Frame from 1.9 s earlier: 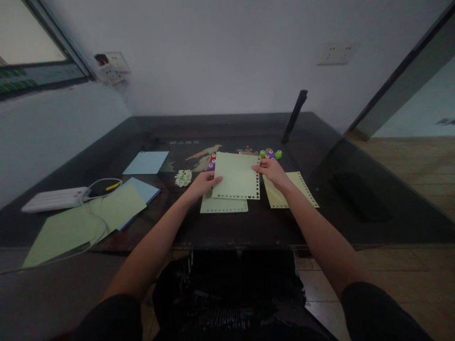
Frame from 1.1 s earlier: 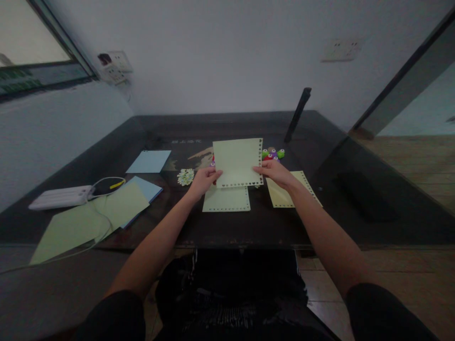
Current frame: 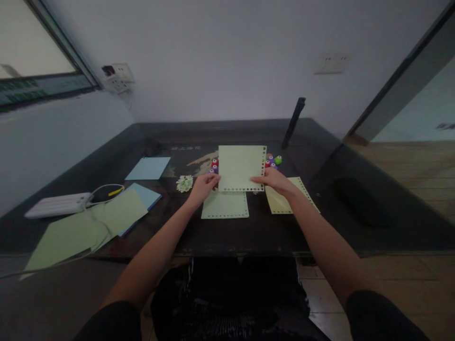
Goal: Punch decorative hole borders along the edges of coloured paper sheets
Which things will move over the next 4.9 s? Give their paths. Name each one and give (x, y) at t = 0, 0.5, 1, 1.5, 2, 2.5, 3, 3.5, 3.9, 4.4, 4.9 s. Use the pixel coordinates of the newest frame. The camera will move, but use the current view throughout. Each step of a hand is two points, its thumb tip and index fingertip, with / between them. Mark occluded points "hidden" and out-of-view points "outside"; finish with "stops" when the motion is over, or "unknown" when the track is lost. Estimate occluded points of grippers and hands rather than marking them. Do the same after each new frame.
light green punched paper sheet: (242, 169) (267, 158) (264, 161) (281, 158) (284, 160) (282, 160) (283, 160) (278, 163) stops
purple craft punch: (213, 170) (213, 170) (211, 173) (244, 176) (252, 178) stops
left hand: (220, 177)/(220, 183) (207, 176)/(208, 173) (213, 177)/(210, 173) (246, 181)/(245, 174) (248, 178)/(248, 176) (248, 177)/(246, 174) (248, 177)/(246, 174) (250, 178)/(248, 176) (250, 178)/(247, 177) (253, 182)/(249, 178) (253, 185)/(249, 177)
right hand: (251, 180)/(250, 178) (269, 173)/(268, 173) (269, 175)/(268, 172) (281, 175)/(281, 172) (284, 176)/(283, 172) (282, 176)/(281, 173) (283, 176)/(282, 172) (279, 179)/(278, 174) (278, 182)/(277, 178) stops

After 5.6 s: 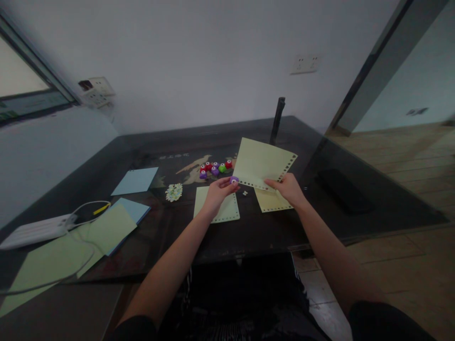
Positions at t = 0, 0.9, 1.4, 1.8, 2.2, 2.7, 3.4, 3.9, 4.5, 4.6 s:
light green punched paper sheet: (263, 164) (263, 165) (263, 165) (262, 165) (262, 165) (263, 166) (263, 167) (263, 166) (272, 166) (273, 168)
purple craft punch: (234, 181) (234, 181) (234, 181) (233, 180) (234, 181) (234, 181) (233, 182) (233, 181) (240, 183) (242, 185)
left hand: (238, 184)/(236, 179) (237, 182)/(235, 178) (238, 183)/(235, 178) (238, 182)/(235, 178) (238, 183)/(236, 178) (238, 183)/(236, 179) (237, 182)/(236, 178) (238, 182)/(236, 178) (245, 185)/(245, 180) (247, 186)/(246, 182)
right hand: (265, 181)/(264, 176) (265, 182)/(263, 177) (265, 182)/(263, 177) (265, 182)/(263, 177) (265, 182)/(263, 177) (265, 182)/(263, 177) (265, 182)/(263, 176) (265, 182)/(263, 177) (273, 185)/(273, 180) (274, 187)/(274, 182)

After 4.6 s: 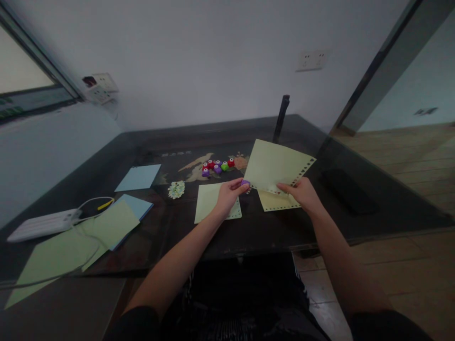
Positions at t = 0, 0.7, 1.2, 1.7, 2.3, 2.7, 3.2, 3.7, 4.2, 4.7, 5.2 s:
light green punched paper sheet: (277, 167) (276, 172) (275, 171) (279, 165) (284, 162) (286, 161) (285, 161) (288, 160) (309, 154) stops
purple craft punch: (245, 184) (248, 188) (249, 189) (241, 183) (238, 182) (234, 179) (239, 178) (241, 179) (250, 168) (253, 166) (253, 164)
left hand: (250, 185)/(249, 180) (253, 186)/(251, 186) (249, 184)/(250, 186) (238, 179)/(242, 179) (235, 177)/(242, 177) (233, 174)/(237, 173) (238, 175)/(240, 175) (241, 176)/(242, 176) (253, 170)/(251, 170) (256, 170)/(256, 167) (256, 167)/(255, 164)
right hand: (277, 186)/(277, 181) (277, 188)/(277, 183) (277, 187)/(276, 182) (281, 183)/(280, 178) (284, 181)/(284, 176) (285, 180)/(284, 176) (285, 181)/(284, 175) (287, 180)/(287, 175) (301, 173)/(301, 170) stops

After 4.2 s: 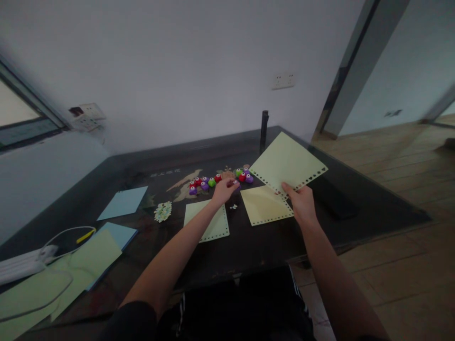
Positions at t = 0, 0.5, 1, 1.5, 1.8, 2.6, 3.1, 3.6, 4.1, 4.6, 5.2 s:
light green punched paper sheet: (286, 165) (288, 165) (285, 166) (280, 167) (264, 179) (263, 189) (267, 202) stops
left hand: (239, 184)/(237, 184) (243, 183)/(242, 180) (242, 180)/(242, 178) (239, 179)/(238, 174) (237, 182)/(240, 186) (247, 202)/(247, 198) (251, 214)/(252, 207) (251, 216)/(252, 208) (250, 215)/(251, 208) (250, 215)/(252, 208) (247, 211)/(249, 202)
right hand: (282, 184)/(282, 180) (284, 184)/(284, 181) (282, 184)/(282, 181) (279, 186)/(278, 184) (268, 195)/(268, 192) (280, 191)/(282, 182) (283, 201)/(282, 193) (284, 203)/(281, 195) (283, 203)/(280, 198) (283, 203)/(280, 202) (282, 198)/(281, 199)

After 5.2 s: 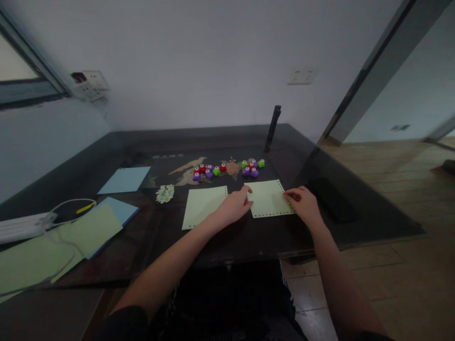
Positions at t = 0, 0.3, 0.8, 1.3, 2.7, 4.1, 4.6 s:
light green punched paper sheet: (203, 206) (203, 206) (203, 206) (203, 206) (204, 204) (206, 182) (205, 181)
left hand: (251, 202)/(253, 194) (200, 186)/(202, 185) (199, 203)/(198, 188) (199, 203)/(197, 188) (195, 197)/(194, 187) (199, 198)/(195, 203) (200, 199)/(196, 204)
right hand: (286, 195)/(284, 195) (248, 192)/(246, 192) (220, 196)/(221, 185) (224, 191)/(221, 186) (223, 186)/(223, 186) (225, 181)/(225, 182) (226, 177)/(228, 182)

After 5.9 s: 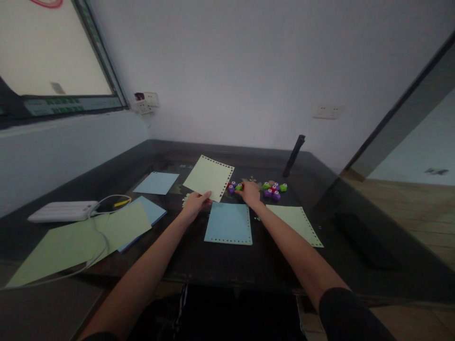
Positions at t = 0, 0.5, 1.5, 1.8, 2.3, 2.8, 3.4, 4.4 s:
light green punched paper sheet: (209, 178) (219, 183) (253, 180) (255, 181) (259, 182) stops
green craft punch: (239, 188) (246, 190) (265, 211) stops
left hand: (211, 193)/(211, 194) (221, 198)/(220, 199) (249, 202)/(248, 204) (250, 202)/(249, 205) (253, 204)/(252, 208) stops
right hand: (236, 192)/(241, 188) (242, 194)/(244, 190) (266, 211)/(264, 207) (266, 212)/(264, 208) (264, 214)/(265, 210) (263, 213)/(264, 211) stops

